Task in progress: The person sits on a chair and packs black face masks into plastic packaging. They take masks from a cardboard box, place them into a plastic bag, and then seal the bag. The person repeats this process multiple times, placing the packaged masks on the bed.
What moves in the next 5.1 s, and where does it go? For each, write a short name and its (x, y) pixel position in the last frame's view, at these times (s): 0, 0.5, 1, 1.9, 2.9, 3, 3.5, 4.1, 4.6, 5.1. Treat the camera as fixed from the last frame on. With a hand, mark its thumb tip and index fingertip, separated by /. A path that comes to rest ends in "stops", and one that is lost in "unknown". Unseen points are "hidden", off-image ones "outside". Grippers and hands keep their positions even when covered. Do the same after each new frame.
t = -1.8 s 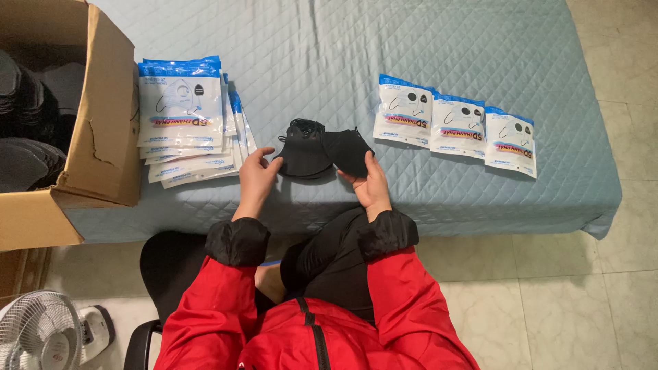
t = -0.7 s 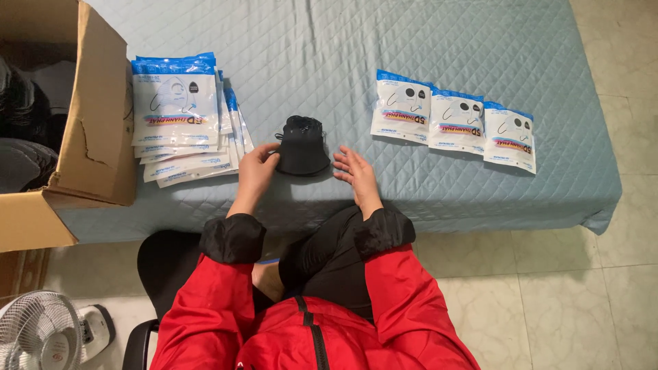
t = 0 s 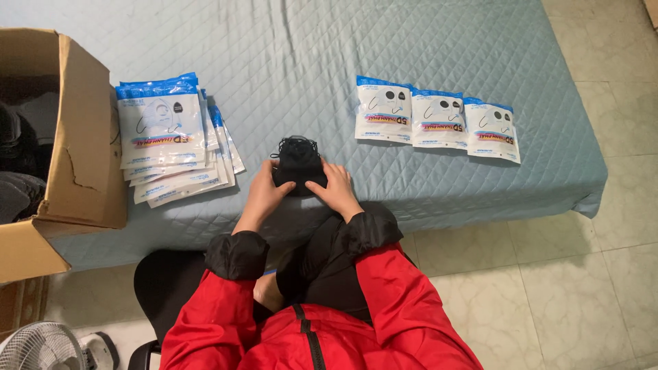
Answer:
stack of black face masks: (299, 168) (299, 180) (273, 215) (249, 309) (240, 289) (239, 290) (242, 287) (257, 280) (251, 270) (263, 257)
white and blue plastic mask bag: (161, 124) (161, 124) (161, 124) (161, 124) (160, 130) (156, 130) (176, 109) (292, 168) (279, 184) (278, 201)
left hand: (296, 186)/(279, 166) (285, 196)/(282, 190) (282, 231)/(251, 197) (268, 296)/(268, 263) (253, 280)/(251, 252) (248, 280)/(246, 252) (239, 282)/(237, 255) (262, 273)/(260, 253) (252, 268)/(248, 250) (260, 257)/(258, 236)
right hand: (306, 184)/(318, 158) (317, 194)/(308, 171) (284, 222)/(284, 214) (245, 297)/(255, 293) (169, 165)/(163, 143) (168, 171)/(162, 149) (208, 179)/(202, 166) (302, 192)/(297, 188) (284, 212)/(289, 209) (276, 227)/(286, 225)

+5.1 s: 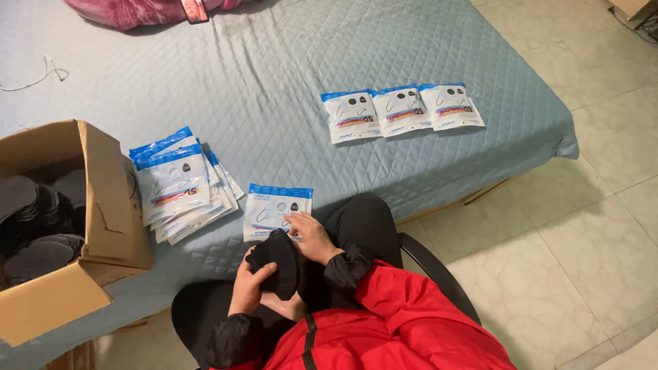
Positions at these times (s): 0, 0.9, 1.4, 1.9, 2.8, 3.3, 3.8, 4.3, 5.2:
white and blue plastic mask bag: (278, 213) (287, 211) (287, 214) (287, 215) (285, 217) (284, 218) (285, 219) (280, 228) (282, 230)
left hand: (274, 265)/(268, 249) (276, 268)/(268, 240) (273, 267)/(263, 243) (271, 265)/(263, 245) (273, 262)/(266, 245) (265, 252)/(262, 241) (261, 253)/(262, 241) (273, 259)/(270, 249) (275, 264)/(267, 245)
right hand: (282, 236)/(291, 234) (289, 234)/(296, 238) (287, 237)/(293, 238) (283, 243)/(288, 243) (281, 248)/(289, 249) (280, 249)/(289, 250) (279, 250)/(290, 253) (279, 251)/(289, 253) (279, 261)/(286, 262)

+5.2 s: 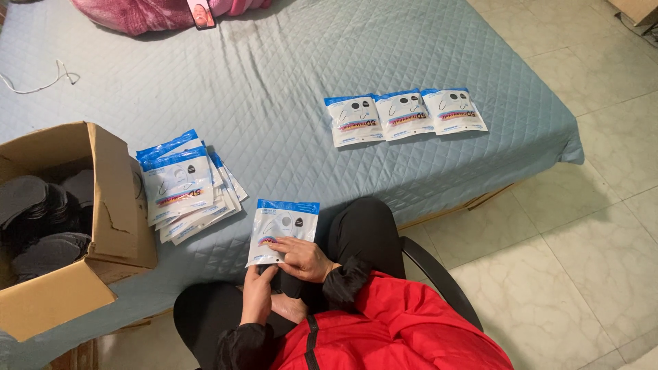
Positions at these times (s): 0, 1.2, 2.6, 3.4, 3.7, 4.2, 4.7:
white and blue plastic mask bag: (283, 233) (280, 237) (270, 238) (294, 225) (286, 235) (270, 225) (285, 238)
left hand: (276, 267)/(269, 249) (281, 263)/(271, 248) (280, 259)/(271, 246) (282, 259)/(274, 249) (251, 252)/(252, 247) (266, 255)/(263, 245) (252, 256)/(244, 253)
right hand: (279, 264)/(287, 266) (282, 261)/(289, 262) (300, 234)/(322, 205) (297, 237)/(294, 229) (291, 248)/(285, 238) (301, 236)/(288, 227) (310, 226)/(304, 230)

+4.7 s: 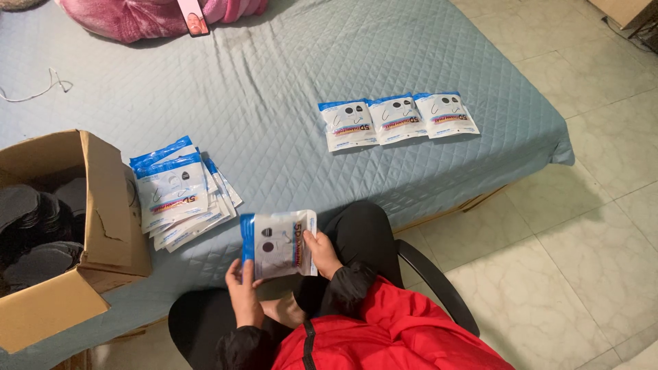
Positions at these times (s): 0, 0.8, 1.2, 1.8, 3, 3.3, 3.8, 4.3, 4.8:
white and blue plastic mask bag: (279, 245) (273, 275) (280, 250) (407, 115) (424, 113) stops
thick bunch of black face masks: (16, 207) (16, 207) (16, 207) (16, 207) (16, 207) (16, 207) (18, 210) (31, 214) outside
left hand: (246, 263)/(238, 260) (230, 267)/(238, 286) (205, 274)/(224, 285) (207, 271)/(227, 282) (199, 270)/(215, 278) (87, 262)/(99, 269) (61, 194)/(20, 196) (39, 218)/(21, 212) outside
right hand: (305, 231)/(298, 235) (290, 250)/(293, 247) (306, 228)/(313, 237) (422, 130)/(423, 127) (265, 203)/(266, 182) (256, 206)/(258, 185) stops

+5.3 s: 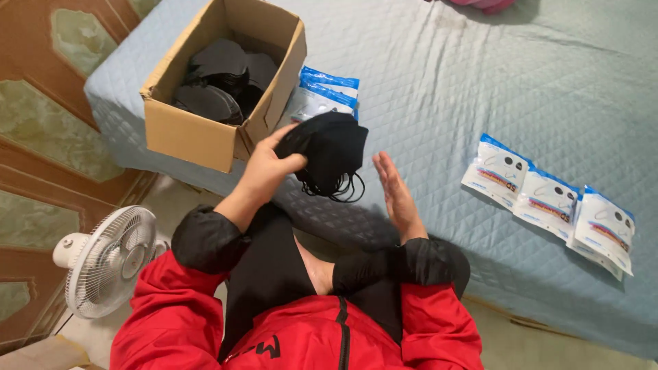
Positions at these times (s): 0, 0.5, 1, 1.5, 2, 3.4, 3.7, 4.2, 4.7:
thick bunch of black face masks: (327, 151) (365, 207) (369, 187) (385, 201) (384, 199) (382, 214) (380, 214) (381, 214) (390, 174)
left hand: (306, 158)/(302, 123) (364, 214)/(360, 177) (359, 188)/(355, 177) (377, 205)/(373, 194) (372, 205)/(368, 189) (366, 225)/(362, 217) (364, 225)/(366, 212) (367, 224)/(364, 214) (374, 200)/(383, 174)
right hand: (393, 176)/(383, 155) (376, 211)/(375, 191) (410, 204)/(416, 190) (395, 213)/(411, 187) (389, 220)/(423, 180) (399, 216)/(407, 195) (390, 232)/(420, 183) (392, 217)/(398, 198) (434, 200)/(401, 215)

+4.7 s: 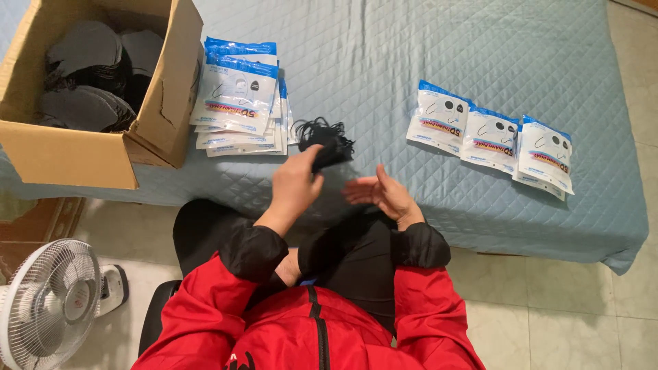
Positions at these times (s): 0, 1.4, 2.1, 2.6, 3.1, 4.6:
thick bunch of black face masks: (326, 146) (363, 162) (392, 154) (382, 153) (374, 156) (391, 154)
single black face mask: hidden hidden (336, 131) (332, 148) (332, 151) hidden
left hand: (317, 176)/(319, 147) (343, 173)/(334, 152) (314, 141)/(310, 133) (312, 152)/(312, 143) stops
right hand: (378, 164)/(348, 185) (383, 158)/(359, 157) (403, 153)/(388, 151) (394, 154)/(382, 152) (382, 156)/(369, 153) (398, 146)/(389, 151)

